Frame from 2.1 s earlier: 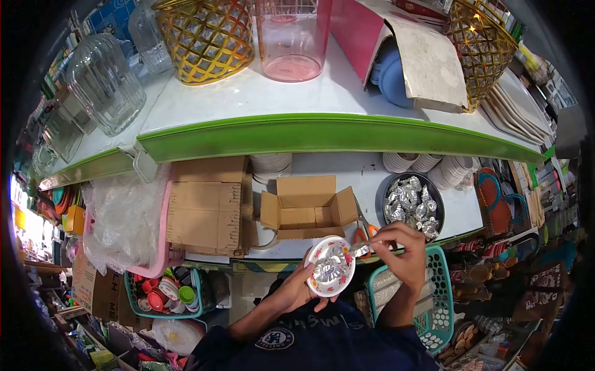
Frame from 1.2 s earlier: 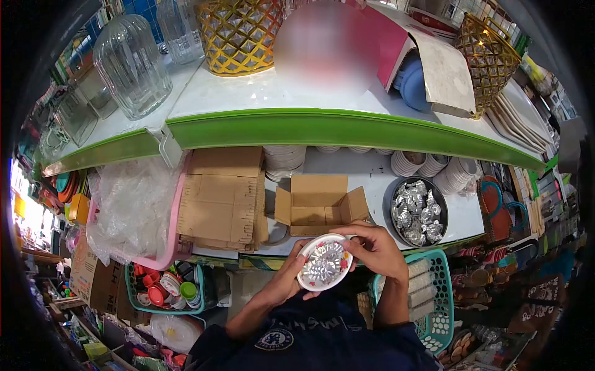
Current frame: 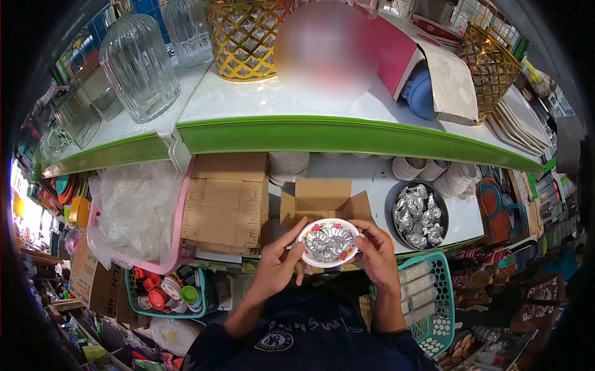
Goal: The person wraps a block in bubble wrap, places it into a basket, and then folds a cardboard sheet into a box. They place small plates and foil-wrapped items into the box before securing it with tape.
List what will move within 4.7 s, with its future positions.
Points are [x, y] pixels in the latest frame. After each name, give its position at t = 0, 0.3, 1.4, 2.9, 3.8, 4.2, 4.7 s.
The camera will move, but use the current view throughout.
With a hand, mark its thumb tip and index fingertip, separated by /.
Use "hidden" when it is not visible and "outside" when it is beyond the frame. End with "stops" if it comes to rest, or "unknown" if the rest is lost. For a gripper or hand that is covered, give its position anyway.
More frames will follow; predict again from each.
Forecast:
small white floral plate: [329, 243] [329, 222] [327, 207] [328, 215] [335, 210] [326, 222] [326, 222]
silver foil piece: [329, 243] [329, 222] [327, 211] hidden hidden [328, 226] [328, 226]
small cardboard box: [324, 203] [324, 203] [324, 203] [324, 203] [324, 203] [324, 203] [329, 215]
left hand: [300, 243]/[303, 219] [305, 226]/[308, 207] [318, 213]/[312, 192] [324, 225]/[318, 211] [325, 219]/[327, 209] [308, 249]/[316, 246] [306, 254]/[279, 229]
right hand: [355, 238]/[348, 222] [352, 223]/[348, 206] [333, 213]/[341, 199] [335, 222]/[336, 208] [336, 219]/[337, 215] [356, 228]/[383, 209] [354, 230]/[358, 218]

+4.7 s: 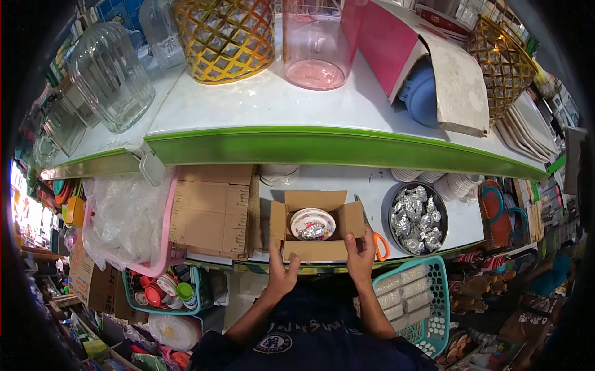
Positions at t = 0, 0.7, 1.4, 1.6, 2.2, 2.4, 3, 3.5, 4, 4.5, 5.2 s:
small cardboard box: [316, 225] [319, 241] [315, 234] [315, 235] [315, 238] [315, 237] [316, 234] [322, 231] stops
roll of clear tape: hidden [267, 231] [267, 231] [267, 231] [267, 231] [267, 231] [267, 231] [267, 231] [272, 235] [293, 250] [295, 256]
left hand: [296, 259]/[269, 232] [306, 271]/[291, 236] [297, 260]/[293, 238] [297, 254]/[290, 233] [298, 250]/[286, 225] [298, 250]/[289, 232] [300, 246]/[291, 233] [290, 249]/[288, 229] [283, 257]/[284, 240] [292, 274]/[290, 257] [300, 284]/[291, 266]
right hand: [347, 235]/[352, 222] [344, 253]/[351, 235] [353, 267]/[343, 235] [339, 255]/[341, 237] [339, 253]/[344, 240] [339, 253]/[344, 240] [336, 250]/[345, 229] [330, 251]/[342, 225] [333, 247]/[343, 224] [335, 250]/[344, 225] [313, 274]/[312, 254]

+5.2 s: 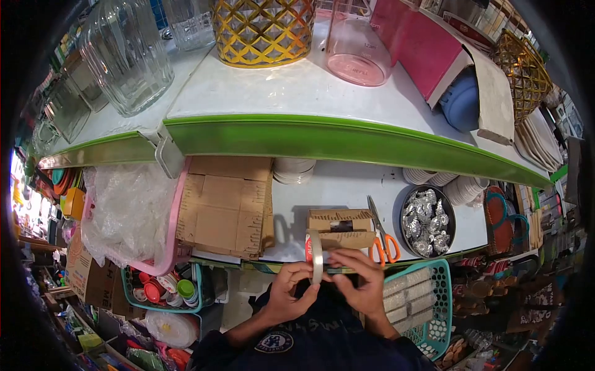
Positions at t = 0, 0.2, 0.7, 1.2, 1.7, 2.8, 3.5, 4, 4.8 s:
roll of clear tape: [314, 257] [318, 256] [313, 257] [303, 258] [303, 263] [300, 265] [296, 268] [301, 272] [301, 266]
left hand: [316, 286]/[309, 267] [324, 288]/[315, 269] [327, 286]/[322, 277] [322, 284]/[316, 273] [318, 287]/[314, 277] [302, 279]/[300, 251] [308, 274]/[300, 243] [312, 277]/[304, 248] [303, 272]/[307, 267]
right hand: [332, 275]/[332, 255] [320, 284]/[316, 263] [323, 280]/[313, 267] [324, 272]/[326, 257] [323, 270]/[326, 264] [321, 257]/[321, 256] [310, 274]/[308, 271] [314, 282]/[312, 277] [389, 250]/[399, 241]

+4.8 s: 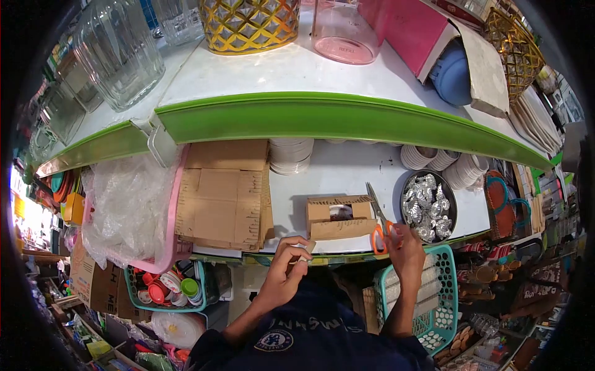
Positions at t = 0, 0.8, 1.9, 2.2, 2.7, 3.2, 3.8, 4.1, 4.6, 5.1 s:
roll of clear tape: [302, 255] [294, 252] [290, 253] [294, 254] [296, 246] [284, 230] stops
orange-handled scissors: [382, 220] [400, 247] [343, 267] [345, 265] [383, 253] [404, 234] [380, 221] stops
strip of clear tape: hidden hidden hidden hidden hidden hidden hidden [323, 267] [326, 267] [341, 252]
left hand: [305, 261]/[308, 257] [289, 248]/[293, 249] [298, 252]/[300, 252] [303, 254]/[304, 252] [316, 267]/[297, 236] [331, 265]/[305, 224] [329, 272]/[290, 222] [336, 277]/[294, 224] [340, 282]/[298, 226] [317, 230]/[305, 204]
right hand: [391, 236]/[401, 226] [392, 262]/[403, 231] [358, 281]/[346, 253] [360, 281]/[348, 256] [384, 272]/[387, 243] [399, 250]/[407, 230] [381, 237]/[386, 222] [388, 232]/[390, 221] [340, 269]/[337, 259] [363, 251]/[365, 247]

